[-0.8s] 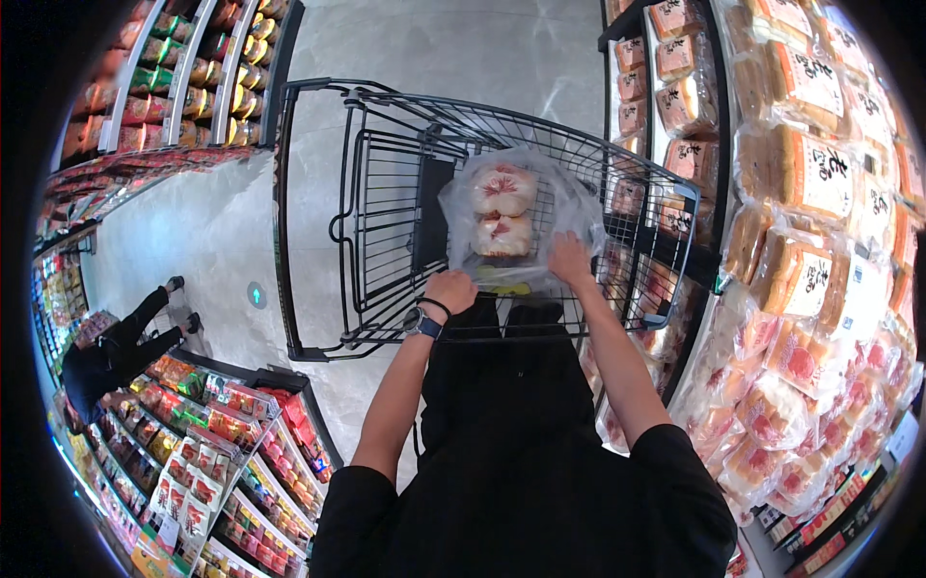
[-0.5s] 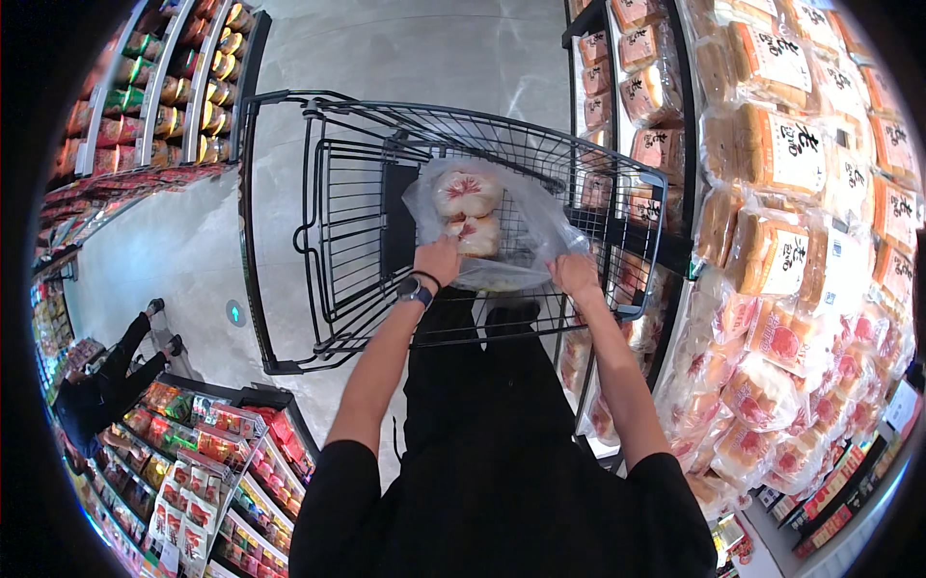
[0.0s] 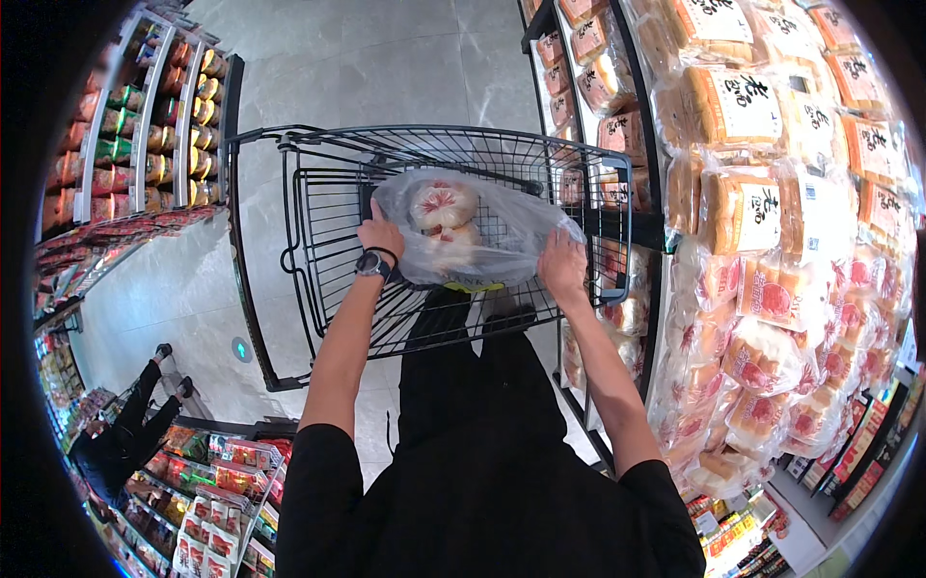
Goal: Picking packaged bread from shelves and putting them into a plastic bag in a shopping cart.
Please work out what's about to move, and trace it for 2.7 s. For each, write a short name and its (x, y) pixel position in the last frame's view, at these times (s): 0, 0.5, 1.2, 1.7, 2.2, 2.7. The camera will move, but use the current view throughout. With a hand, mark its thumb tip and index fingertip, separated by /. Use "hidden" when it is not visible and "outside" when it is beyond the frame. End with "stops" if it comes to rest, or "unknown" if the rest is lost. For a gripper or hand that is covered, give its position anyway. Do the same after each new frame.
translucent plastic bag: (475, 231) (474, 238) (490, 249) stops
bread loaf in clear wrapper with red print: (719, 474) (719, 474) (719, 474) (719, 474) (715, 479) (730, 500)
left hand: (391, 233)/(384, 232) (442, 305)/(438, 293) (588, 349)/(592, 349) (626, 385)/(627, 384) (635, 383)/(633, 380) (623, 371)/(621, 369)
right hand: (545, 252)/(554, 233) (517, 293)/(513, 280) (688, 403)/(691, 389) (732, 489)/(751, 485) (723, 477)/(733, 472) (734, 514)/(734, 515)

